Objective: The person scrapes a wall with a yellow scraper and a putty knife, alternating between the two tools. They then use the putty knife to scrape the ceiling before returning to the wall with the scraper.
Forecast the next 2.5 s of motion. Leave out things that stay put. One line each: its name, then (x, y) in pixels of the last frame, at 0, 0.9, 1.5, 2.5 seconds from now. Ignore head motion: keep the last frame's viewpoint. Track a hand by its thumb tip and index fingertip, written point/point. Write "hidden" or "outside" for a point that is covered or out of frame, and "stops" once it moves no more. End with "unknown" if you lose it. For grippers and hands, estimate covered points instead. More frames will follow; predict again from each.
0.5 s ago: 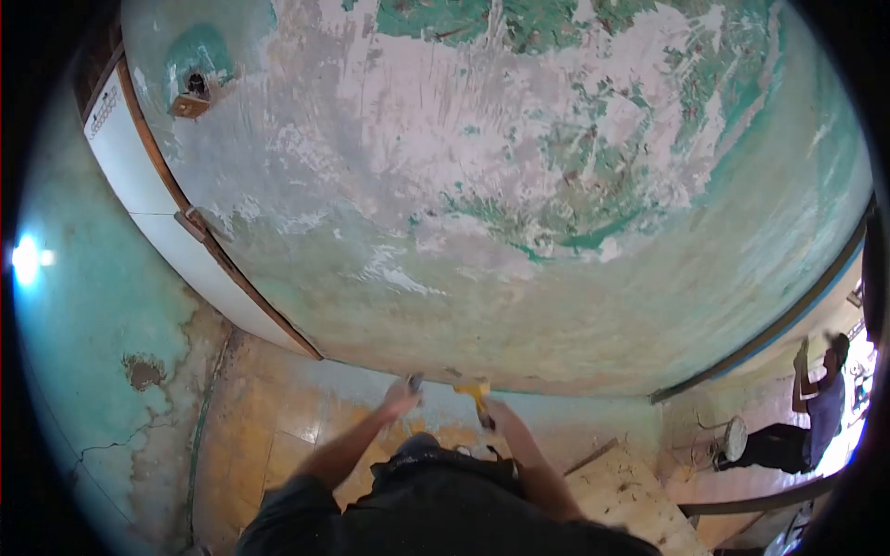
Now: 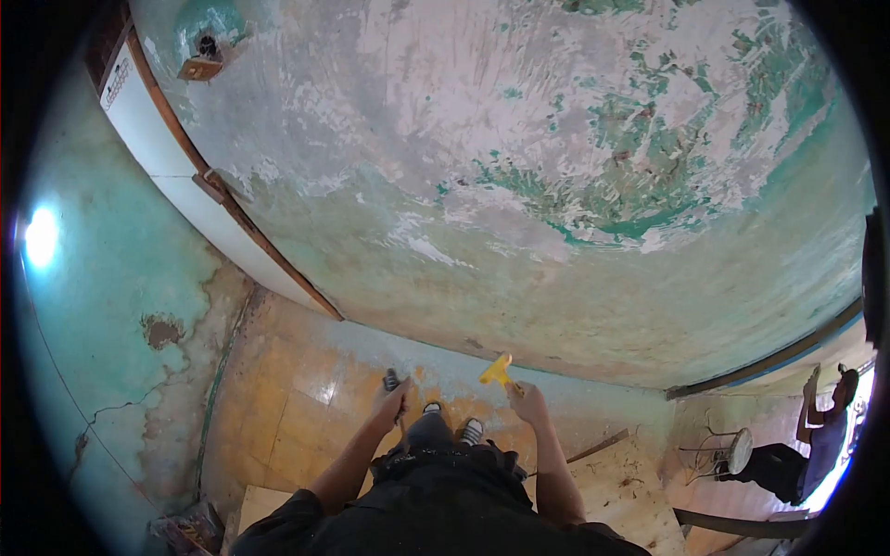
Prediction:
yellow scraper: (502, 374) (416, 320) (360, 323) (245, 389)
black-handled putty knife: (392, 382) (414, 317) (389, 327) (321, 244)
left hand: (405, 380)/(401, 394) (423, 307)/(434, 319) (405, 341)/(375, 319) (245, 377)/(256, 376)
right hand: (508, 387)/(512, 393) (432, 350)/(443, 337) (379, 326)/(389, 319) (331, 179)/(328, 205)

